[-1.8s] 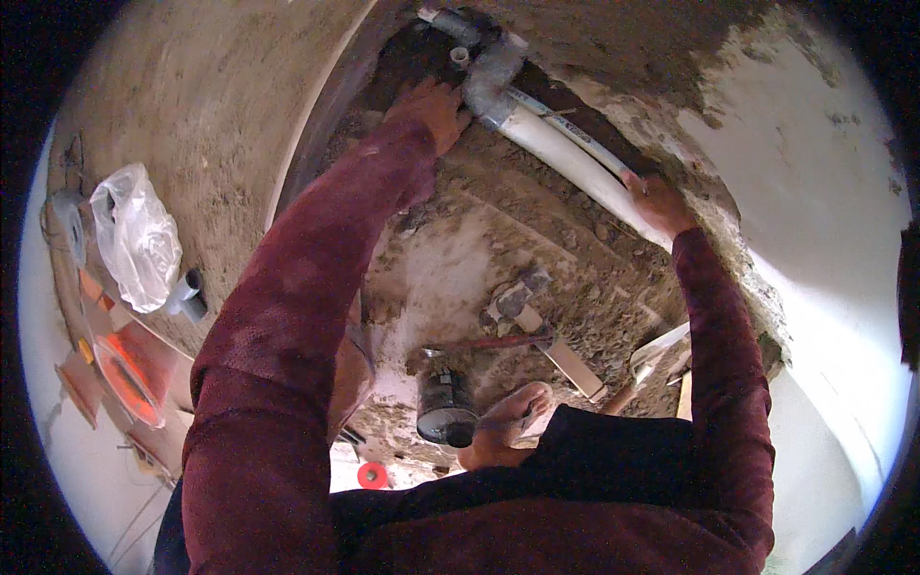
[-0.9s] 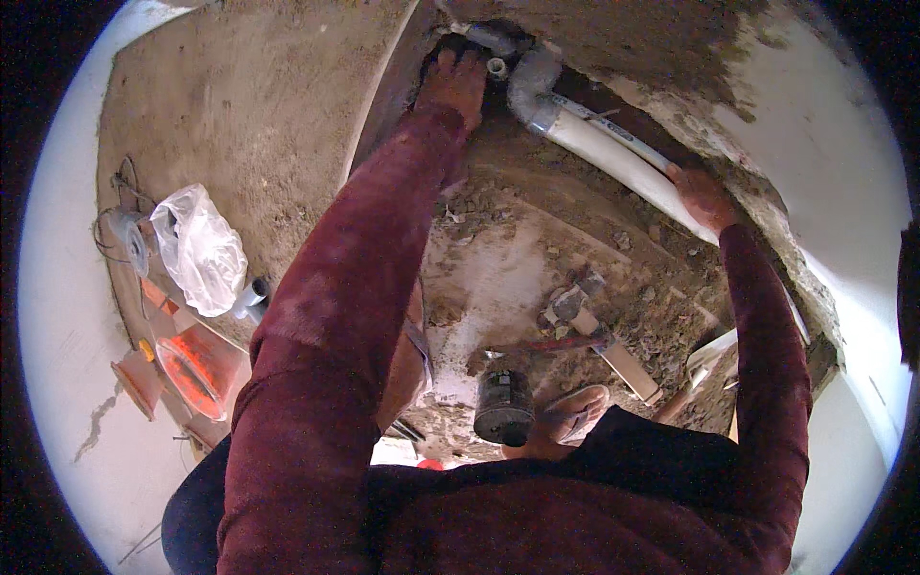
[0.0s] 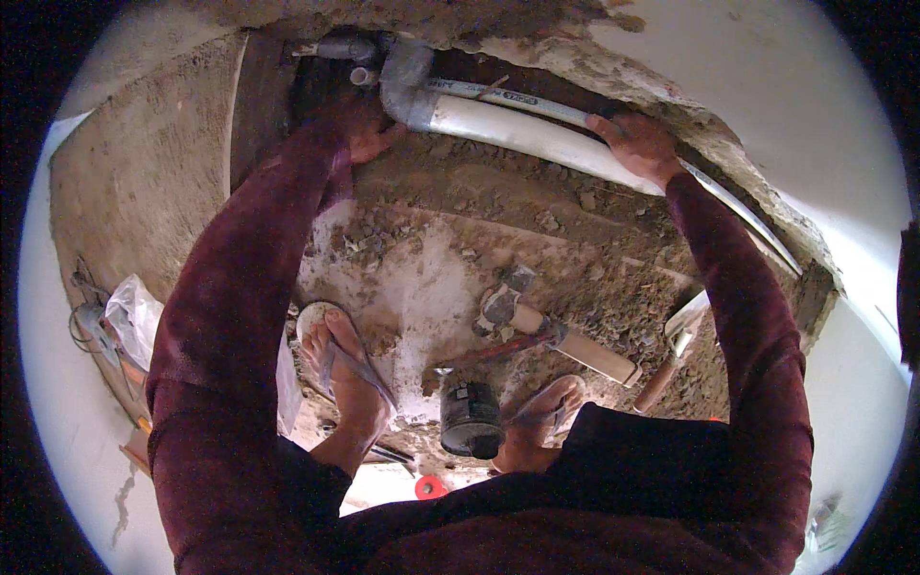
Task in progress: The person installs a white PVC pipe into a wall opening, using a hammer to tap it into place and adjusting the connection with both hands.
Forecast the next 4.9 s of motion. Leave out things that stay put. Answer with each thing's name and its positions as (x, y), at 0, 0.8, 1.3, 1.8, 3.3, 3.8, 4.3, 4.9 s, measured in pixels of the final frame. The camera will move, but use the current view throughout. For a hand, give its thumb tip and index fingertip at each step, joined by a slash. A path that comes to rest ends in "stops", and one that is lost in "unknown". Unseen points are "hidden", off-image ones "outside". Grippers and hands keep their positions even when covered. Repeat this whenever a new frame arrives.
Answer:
reddish metal chisel: (493, 352) (493, 352) (493, 352) (493, 352) (493, 352) (495, 352) (602, 176) hidden
thin white PVC pipe with printed lettering: (589, 121) (586, 125) (589, 126) (572, 113) (565, 112) (552, 93) (612, 132) (588, 125)
left hand: (401, 125)/(397, 100) (367, 143)/(375, 124) (366, 133)/(372, 103) (355, 111)/(357, 91) (361, 107)/(362, 91) (364, 98)/(367, 83) (377, 110)/(376, 91) (384, 115)/(379, 98)
right hand: (587, 124)/(610, 131) (581, 125)/(594, 129) (575, 115)/(598, 121) (579, 107)/(598, 117) (589, 112)/(600, 119) (538, 345)/(536, 319) (637, 226)/(629, 206) (507, 107)/(514, 104)

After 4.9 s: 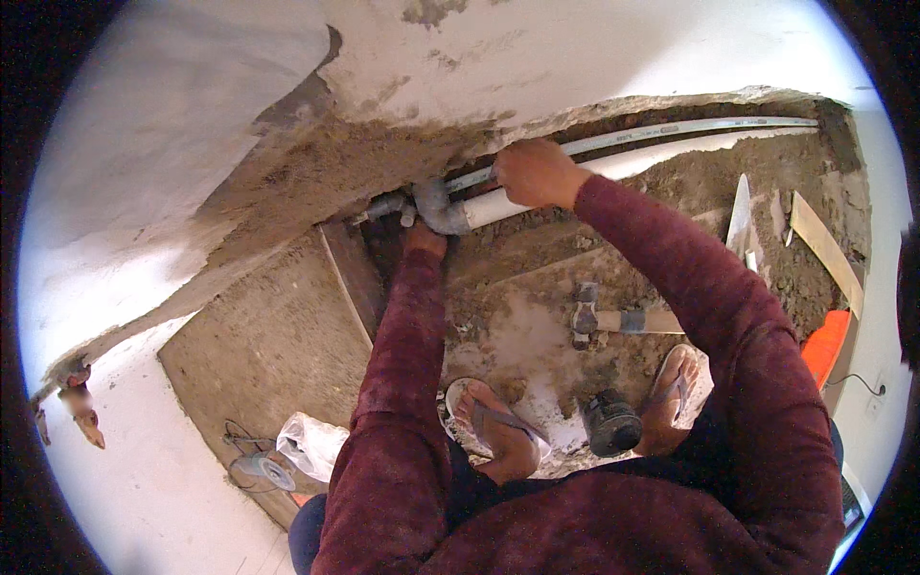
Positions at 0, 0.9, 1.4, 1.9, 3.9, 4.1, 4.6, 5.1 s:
thin white PVC pipe with printed lettering: (586, 145) (598, 142) (591, 136) (592, 142) (572, 148) (574, 144) (571, 149) (553, 146)
left hand: (442, 227)/(431, 217) (444, 233)/(427, 223) (433, 233)/(416, 220) (434, 234)/(417, 223) (427, 219)/(412, 218) (425, 215)/(411, 210) (421, 209)/(414, 200) (410, 212)/(401, 209)
right hand: (512, 182)/(516, 176) (509, 177)/(512, 173) (489, 174)/(504, 169) (500, 172)/(502, 166) (469, 184)/(473, 180) (481, 177)/(490, 168) (475, 186)/(485, 180) (468, 196)/(470, 188)

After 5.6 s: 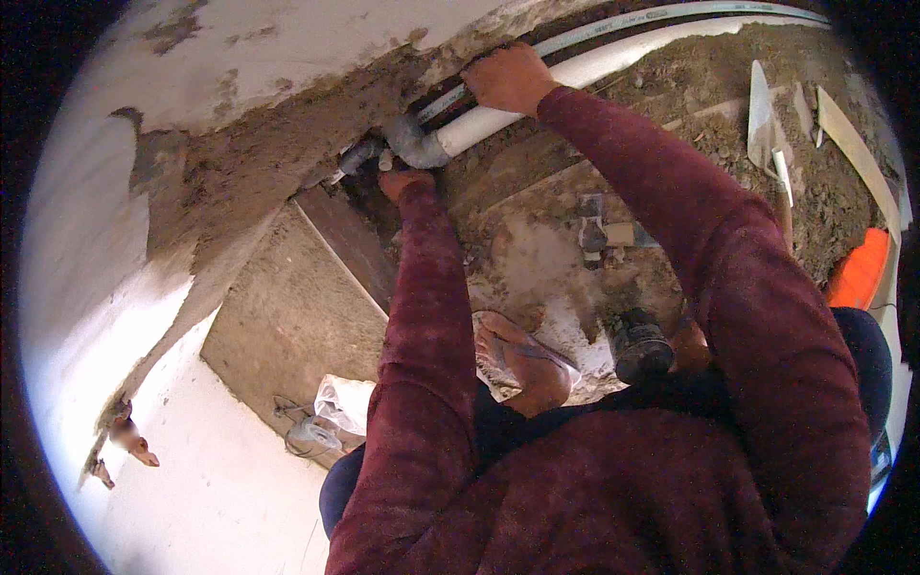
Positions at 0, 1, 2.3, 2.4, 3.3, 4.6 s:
left hand: (410, 158)/(394, 159) (401, 209)/(381, 198) (437, 169)/(426, 149) (434, 165)/(422, 142) (449, 141)/(437, 128) (424, 158)/(413, 156)
right hand: (478, 88)/(488, 84) (506, 67)/(549, 65) (670, 255)/(671, 240) (630, 169)/(628, 161) (568, 38)/(566, 18) (545, 56)/(545, 28)

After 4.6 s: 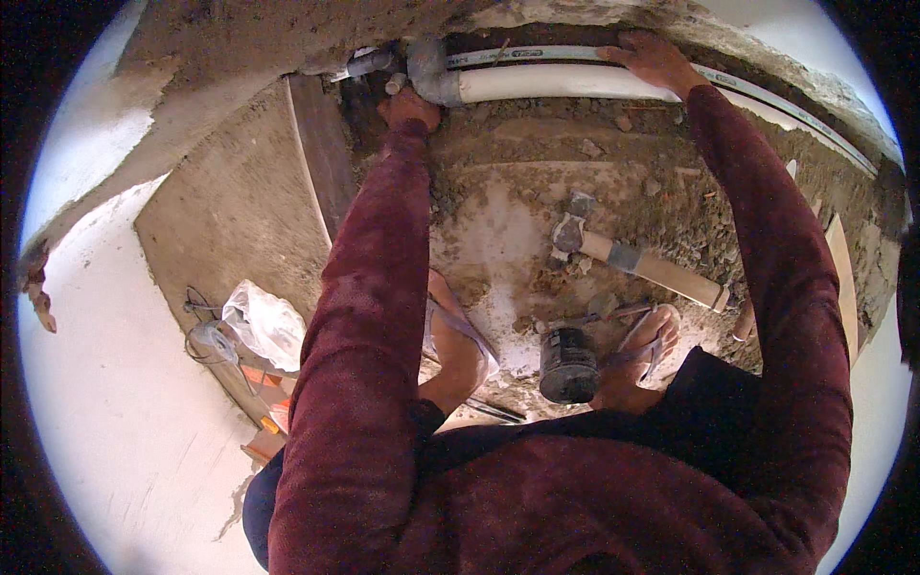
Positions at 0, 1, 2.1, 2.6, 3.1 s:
left hand: (434, 101)/(424, 95) (453, 159)/(436, 140) (423, 125)/(422, 92) (443, 113)/(443, 106) (443, 101)/(441, 99)
right hand: (602, 60)/(614, 38) (612, 59)/(613, 52) (605, 52)/(621, 56) (615, 51)/(633, 56) (612, 47)/(628, 49)

